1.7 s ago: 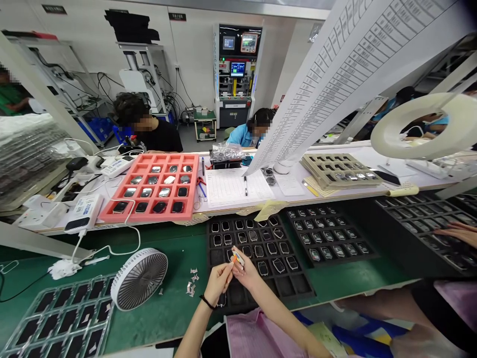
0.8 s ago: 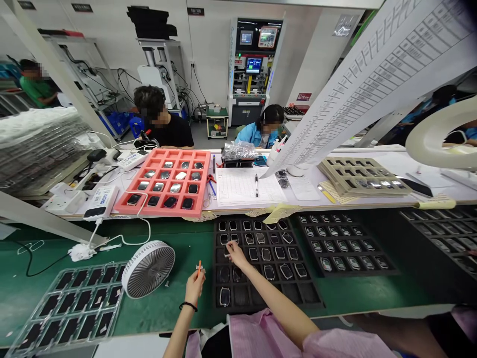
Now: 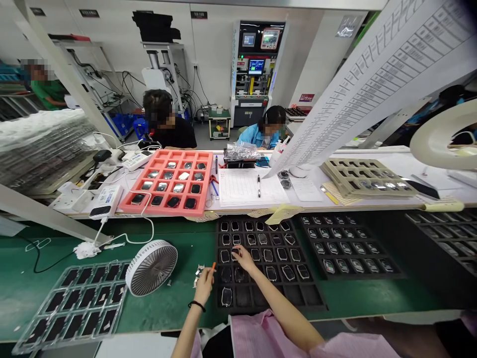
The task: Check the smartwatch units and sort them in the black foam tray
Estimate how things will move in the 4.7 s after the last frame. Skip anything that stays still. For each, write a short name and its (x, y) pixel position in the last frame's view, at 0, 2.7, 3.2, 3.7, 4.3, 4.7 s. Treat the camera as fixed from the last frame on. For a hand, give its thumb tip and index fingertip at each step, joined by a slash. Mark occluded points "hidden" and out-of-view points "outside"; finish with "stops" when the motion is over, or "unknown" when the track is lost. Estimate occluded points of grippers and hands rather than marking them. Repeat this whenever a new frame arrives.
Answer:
orange pry stick: (213, 267) hidden (230, 266) (239, 263) (234, 258) (200, 273)
dark smartwatch unit: (256, 255) (256, 255) (248, 256) (245, 257) (240, 266) (251, 254)
right hand: (231, 253)/(233, 249) (254, 252)/(252, 247) (245, 251)/(245, 250) (240, 246)/(242, 253) (235, 254)/(236, 259) (252, 249)/(252, 249)

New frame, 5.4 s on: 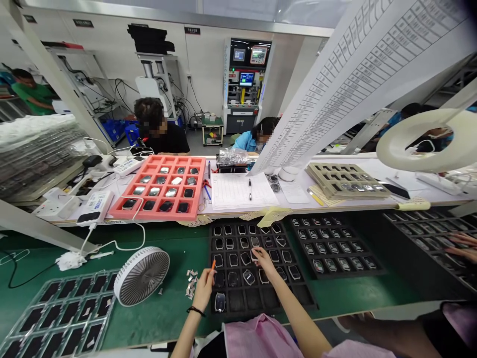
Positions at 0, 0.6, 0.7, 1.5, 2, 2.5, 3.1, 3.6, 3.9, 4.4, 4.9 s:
orange pry stick: (213, 266) (238, 264) (238, 264) (227, 262) (192, 279) (211, 279) (243, 279) (238, 283) (229, 279) (192, 281) (217, 281)
dark smartwatch unit: (255, 256) (243, 259) (243, 259) (237, 266) (260, 256) stops
dark smartwatch unit: (263, 275) (263, 275) (263, 275) (263, 275) (263, 275) (262, 272) (249, 275) (245, 284) (238, 291) (262, 275) (266, 278)
left hand: (215, 266)/(215, 274) (239, 264)/(239, 278) (240, 265)/(241, 278) (230, 263)/(229, 274) (197, 277)/(198, 287) unknown
right hand: (251, 249)/(253, 250) (240, 247)/(241, 254) (240, 248)/(241, 257) (238, 255)/(238, 258) (260, 251)/(260, 251) (255, 265)/(259, 265) (244, 262)/(245, 267) (239, 267)/(240, 276) (236, 273)/(236, 275) (259, 270)/(258, 270) (243, 272)/(244, 274)

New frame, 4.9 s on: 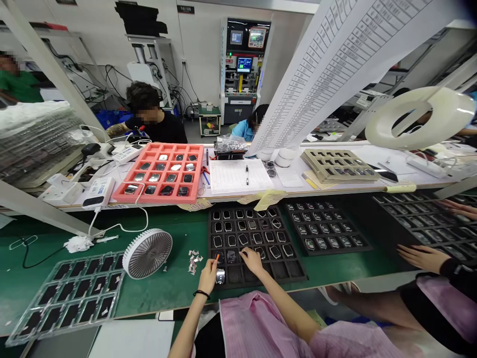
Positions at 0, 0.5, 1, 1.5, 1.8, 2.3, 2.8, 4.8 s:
orange pry stick: (217, 259) (228, 255) (235, 255) (233, 255) (221, 252) (193, 260) (220, 256) (197, 257)
left hand: (217, 260)/(218, 264) (229, 256)/(231, 264) (235, 256)/(236, 267) (231, 255)/(233, 267) (226, 251)/(223, 261) (198, 257)/(197, 260) (221, 255)/(221, 265) (204, 253)/(200, 264)
right hand: (241, 251)/(241, 253) (238, 248)/(234, 239) (236, 243)/(232, 244) unknown

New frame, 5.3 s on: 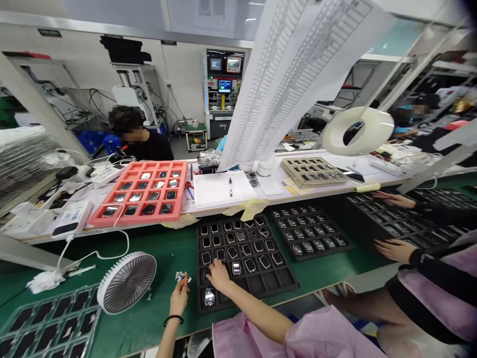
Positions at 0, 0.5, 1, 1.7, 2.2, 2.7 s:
orange pry stick: (184, 279) (197, 271) (211, 266) (206, 270) (195, 267) (181, 276)
dark smartwatch unit: (207, 274) (207, 271) (215, 263) (212, 266) (206, 270) (215, 268)
left hand: (190, 277)/(189, 283) (199, 270)/(201, 275) (211, 266)/(213, 279) (208, 272)/(209, 283) (201, 269)/(201, 282) (183, 277)/(182, 287)
right hand: (207, 275)/(206, 270) (202, 265)/(204, 266) (211, 251)/(211, 257) (206, 254)/(210, 266) (202, 259)/(204, 267) (213, 263)/(213, 262)

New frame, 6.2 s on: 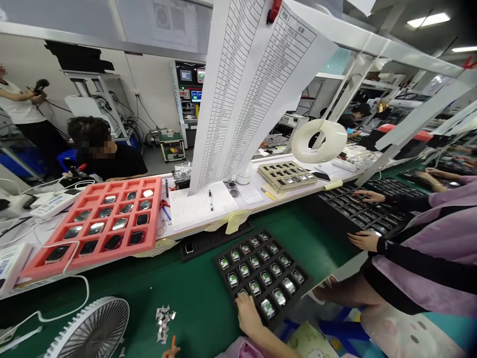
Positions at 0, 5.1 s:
black foam tray of green-labelled watches: (262, 275) (227, 286)
black and white pen: (211, 200) (247, 198)
right hand: (243, 314)/(235, 305) (249, 202)/(244, 197)

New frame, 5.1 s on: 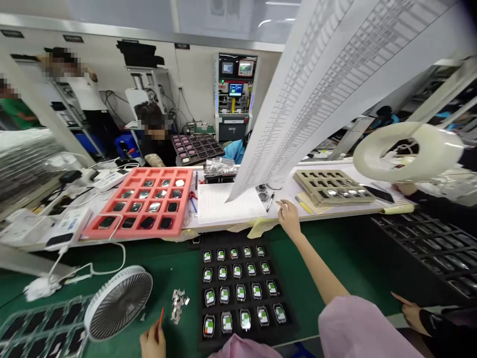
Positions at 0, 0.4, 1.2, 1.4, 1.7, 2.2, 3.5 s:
orange pry stick: (161, 317) (179, 301) (230, 252) (227, 252) (225, 250) (222, 247) hidden
green-labelled smartwatch unit: (207, 257) (207, 257) (207, 257) (207, 257) (208, 258) (208, 259) (205, 294)
green-labelled smartwatch unit: (221, 256) (221, 256) (221, 256) (221, 256) (221, 256) (217, 256) (223, 285)
left hand: (158, 327)/(163, 324) (180, 306)/(184, 304) (204, 274)/(208, 263) (206, 269)/(207, 256) (204, 268)/(206, 253) (208, 269)/(212, 255) (206, 293)/(208, 280)
right hand: (280, 209)/(274, 202) (242, 295)/(236, 291) (223, 258)/(221, 256) (221, 260)/(218, 253) (219, 252)/(216, 252) (219, 249)/(215, 252) (225, 288)/(224, 277)

